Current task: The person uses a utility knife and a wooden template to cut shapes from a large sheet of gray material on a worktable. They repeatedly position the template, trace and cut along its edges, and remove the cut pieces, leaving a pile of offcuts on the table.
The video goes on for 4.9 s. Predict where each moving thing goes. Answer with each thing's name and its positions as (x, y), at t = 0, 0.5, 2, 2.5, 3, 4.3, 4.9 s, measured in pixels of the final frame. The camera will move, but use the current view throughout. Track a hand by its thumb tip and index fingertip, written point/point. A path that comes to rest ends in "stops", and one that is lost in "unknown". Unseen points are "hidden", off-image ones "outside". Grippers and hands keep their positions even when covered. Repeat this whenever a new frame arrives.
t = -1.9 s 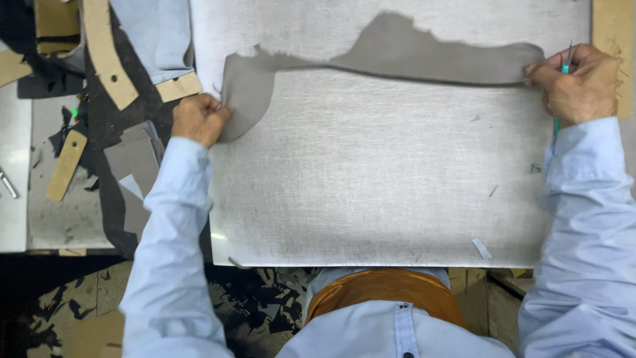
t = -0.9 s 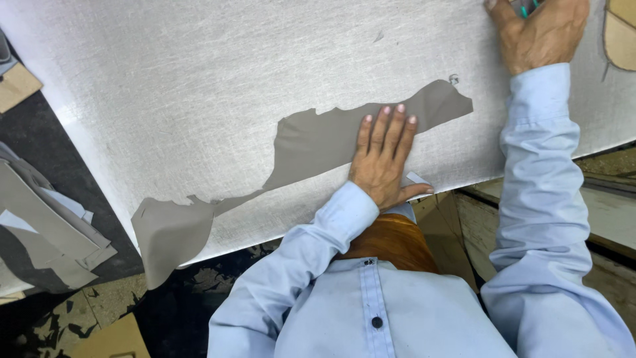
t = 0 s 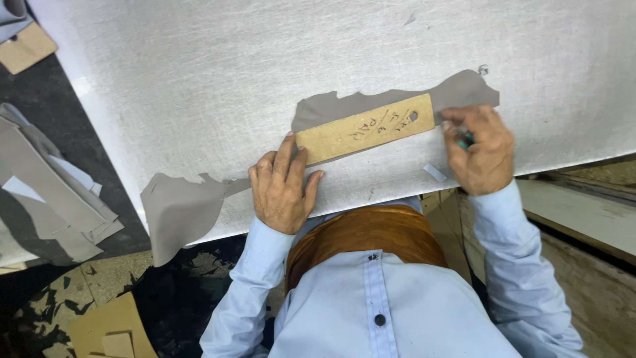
teal utility knife: (464, 140) (448, 151) (485, 169) (317, 119) (489, 81) (387, 197) (449, 107)
rectangular wooden template: (364, 130) (366, 126) (368, 134) (378, 119) (374, 129) (415, 101) (346, 32)
long gray leather piece: (353, 111) (353, 111) (353, 111) (353, 111) (353, 111) (353, 111) (375, 122)
left hand: (317, 172)/(303, 151) (314, 166)/(304, 153) (424, 199)/(403, 131) (414, 204)/(390, 147) (414, 200)/(380, 139) (365, 129)/(414, 98) (338, 98)/(340, 52)
right hand: (447, 121)/(445, 111) (441, 145)/(437, 117) (477, 163)/(481, 151) (324, 129)/(310, 115) (449, 82)/(433, 74) (386, 195)/(385, 177) (433, 112)/(454, 94)

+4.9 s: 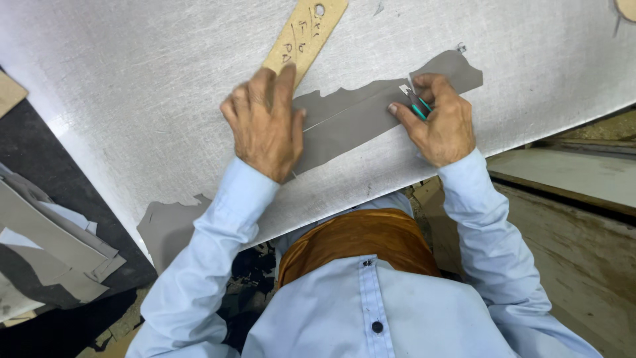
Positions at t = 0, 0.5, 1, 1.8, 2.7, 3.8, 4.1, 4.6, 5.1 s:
teal utility knife: (417, 104) (411, 165) (319, 220) (392, 161) (363, 130) (486, 208) (546, 56) outside (533, 1)
rectangular wooden template: (300, 42) (287, 70) (287, 70) (287, 70) (287, 70) (292, 58) (231, 10) stops
long gray leather piece: (348, 127) (387, 184) (21, 255) (56, 268) stops
gray leather offcut with thin tail: hidden (181, 240) (181, 240) (181, 240) (296, 208) hidden hidden hidden hidden
tapered gray leather offcut: hidden (312, 117) (312, 117) (312, 117) (314, 147) hidden hidden hidden hidden
small squarish gray leather offcut: (452, 70) (452, 70) (452, 70) (452, 70) (349, 131) hidden hidden hidden hidden
jagged gray leather piece with pale blue back: hidden hidden hidden hidden hidden hidden outside outside (403, 238)
left hand: (302, 112)/(294, 67) (364, 216)/(364, 192) (19, 289)/outside unknown
right hand: (402, 111)/(420, 91) (377, 183)/(369, 162) (304, 230)/(301, 210) (379, 158)/(383, 139) (355, 143)/(365, 120) (477, 202)/(489, 190) (533, 53)/(559, 26) outside (444, 255)/(430, 247)

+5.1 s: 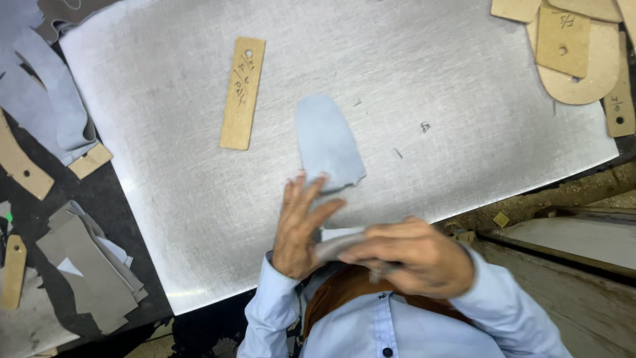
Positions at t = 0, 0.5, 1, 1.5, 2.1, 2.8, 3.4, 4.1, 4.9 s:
teal utility knife: (440, 74) (430, 143) (380, 183) (419, 177) (454, 163) (447, 123) (442, 93) (414, 182) (444, 165)
rounded gray leather piece: (329, 142) (270, 191) (266, 196) (264, 206) (280, 160) (373, 95) (401, 96) (363, 175) (355, 174)
jagged gray leather piece with pale blue back: (348, 249) (328, 158) (337, 147) (351, 151) (378, 152) (397, 121) (412, 98) stops
left hand: (348, 237)/(333, 204) (282, 211)/(265, 179) (292, 222)/(241, 195) (265, 221)/(250, 215) (249, 166)/(219, 153) (291, 152)/(269, 137) (364, 123)/(355, 119) (377, 218)/(344, 173) (395, 210)/(360, 154)
right hand: (377, 260)/(358, 249) (416, 140)/(420, 114) (366, 189)/(384, 178) (397, 172)/(399, 157) (427, 155)/(428, 144) unknown

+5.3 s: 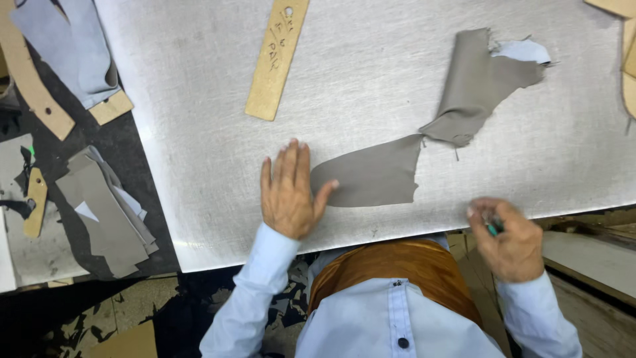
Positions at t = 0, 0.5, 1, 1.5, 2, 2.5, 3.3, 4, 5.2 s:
teal utility knife: (491, 226) (508, 335) (502, 295) (408, 204) (414, 192) (439, 189) (371, 187) (378, 178) (422, 172)
rectangular wooden template: (277, 57) (257, 61) (340, 158) (346, 161) (347, 159) (352, 159) (366, 154) (370, 150) (357, 167)
rounded gray leather piece: (368, 175) (349, 159) stops
left hand: (335, 185)/(301, 146) (265, 93)/(235, 70) (302, 195)/(292, 163) (309, 191)/(299, 167) (308, 192)/(299, 170) (309, 196)/(302, 172) (331, 171)/(371, 151) (320, 174)/(369, 147) (358, 197)/(361, 163)
right hand: (475, 216)/(479, 208) (484, 353)/(474, 339) (470, 299)/(472, 301) (387, 209)/(398, 166) (392, 200)/(396, 159) (423, 188)/(428, 158) (357, 194)/(344, 183) (332, 192)/(324, 185) (419, 176)/(418, 166)

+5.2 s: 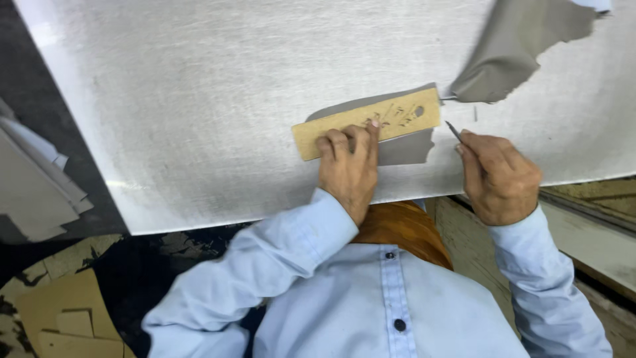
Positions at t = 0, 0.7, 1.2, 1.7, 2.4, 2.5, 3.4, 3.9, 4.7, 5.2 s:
teal utility knife: (459, 137) (482, 90) (524, 135) (456, 141) (443, 95) (439, 87) (414, 172) (410, 170) (475, 194) (628, 70)
rectangular wooden template: (366, 122) (366, 125) (382, 113) (263, 52) (274, 56) stops
rounded gray leather piece: (378, 127) (378, 127) (378, 127) (378, 127) (376, 111) (373, 112) (195, 260) outside (16, 154) (16, 154)
jagged gray leather piece with pale blue back: (517, 45) (517, 45) (517, 45) (517, 45) (517, 45) (517, 45) (517, 45) (517, 45) (517, 45) (597, 27)
left hand: (363, 158)/(373, 118) (412, 207)/(371, 140) (355, 149)/(350, 112) (264, 118)/(244, 99) (324, 135)/(300, 119) (326, 135)/(303, 122) (174, 256)/(179, 227) outside (416, 90)/(410, 54) outside
right hand: (453, 141)/(455, 130) (430, 92)/(416, 84) (519, 126)/(523, 122) (448, 143)/(457, 136) (440, 110)/(447, 96) (444, 102)/(449, 89) (393, 167)/(407, 159) (388, 167)/(400, 159) (457, 175)/(468, 160) (606, 51)/(615, 53)

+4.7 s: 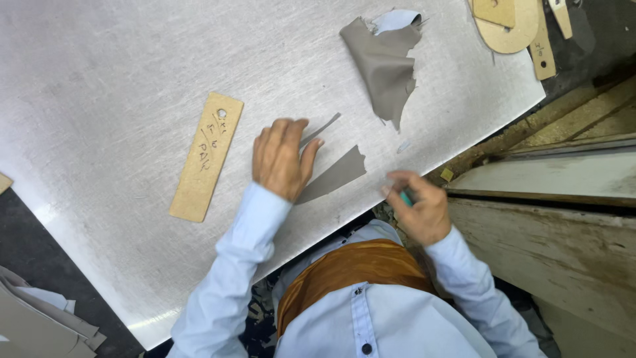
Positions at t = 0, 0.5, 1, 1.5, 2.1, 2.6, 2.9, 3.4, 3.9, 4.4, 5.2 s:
teal utility knife: (405, 197) (443, 72) (482, 9) (407, 80) (433, 202) (485, 271) (471, 253) (407, 84) (376, 60) (378, 91) (378, 101)
rectangular wooden template: (207, 157) (207, 157) (207, 157) (207, 157) (200, 143) (208, 141) (295, 108) (297, 104) (295, 108) (293, 109) (304, 102)
jagged gray leather piece with pale blue back: (385, 62) (396, 61) (399, 41) (326, 73) (318, 72) (318, 72) (318, 72) (318, 72) (316, 75) (316, 78) (314, 81)
left hand: (318, 141)/(301, 119) (368, 53)/(348, 41) (379, 106)/(375, 95) (290, 123)/(269, 104) (235, 164)/(215, 152) (213, 179)/(176, 159) (283, 148)/(250, 119) (325, 155)/(293, 121) (341, 160)/(305, 117) (341, 158)/(305, 116) (275, 152)/(266, 138)
right hand: (384, 188)/(388, 173) (419, 68)/(428, 65) outside (387, 81)/(392, 60) (416, 212)/(418, 211) (472, 283)/(475, 281) (463, 277)/(469, 271) (389, 88)/(399, 76) (359, 65)/(372, 50) (375, 76)/(365, 67) (377, 102)/(361, 76)

